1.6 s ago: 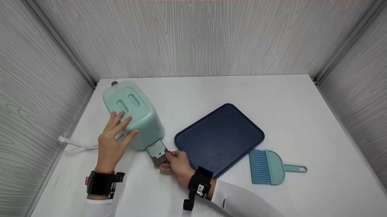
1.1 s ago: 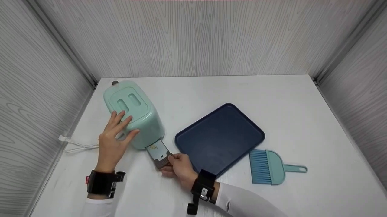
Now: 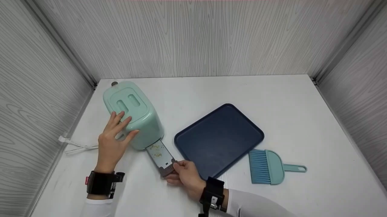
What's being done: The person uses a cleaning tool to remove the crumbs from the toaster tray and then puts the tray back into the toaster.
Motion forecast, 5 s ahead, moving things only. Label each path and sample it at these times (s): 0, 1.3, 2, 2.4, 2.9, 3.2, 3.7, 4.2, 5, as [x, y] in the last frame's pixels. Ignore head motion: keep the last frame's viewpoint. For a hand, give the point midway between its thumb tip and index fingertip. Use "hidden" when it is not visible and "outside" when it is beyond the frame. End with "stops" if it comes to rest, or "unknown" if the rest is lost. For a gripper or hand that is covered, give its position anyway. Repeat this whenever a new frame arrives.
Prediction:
metal crumb tray with gray handle: [161, 157] [164, 163] [173, 159] [182, 154] [194, 149] [201, 145] [210, 141] [219, 138] [224, 132]
left hand: [132, 122] [132, 121] [132, 122] [132, 122] [132, 122] [132, 122] [132, 121] [135, 122] [171, 129]
right hand: [171, 162] [177, 172] [186, 169] [195, 164] [205, 159] [212, 156] [223, 153] [229, 150] [230, 145]

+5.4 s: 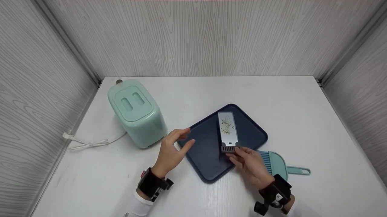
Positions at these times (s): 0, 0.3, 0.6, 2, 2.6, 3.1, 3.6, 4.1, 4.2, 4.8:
metal crumb tray with gray handle: [228, 131] [226, 131] [223, 130] [217, 131] stops
left hand: [191, 133] [197, 135] [204, 136] [210, 142] [209, 142] [207, 141] [204, 139] stops
right hand: [234, 144] [231, 144] [228, 143] [224, 145] [223, 146] [225, 143] [233, 133] [242, 129] [245, 129] [274, 140]

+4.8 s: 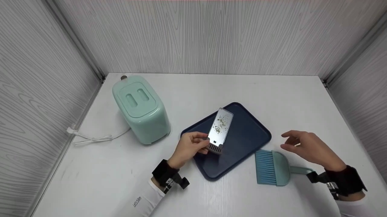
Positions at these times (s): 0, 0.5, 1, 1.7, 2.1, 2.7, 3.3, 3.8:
metal crumb tray with gray handle: [220, 130] [220, 131] [221, 131] [221, 131] [221, 131] [220, 132] [221, 133] [217, 138]
teal hand brush: [279, 168] [279, 168] [279, 168] [280, 168] [284, 169] [284, 159] [267, 139] [251, 129]
right hand: [278, 139] [291, 157] [292, 168] [290, 168] [295, 165] [296, 157] [280, 137] [264, 126]

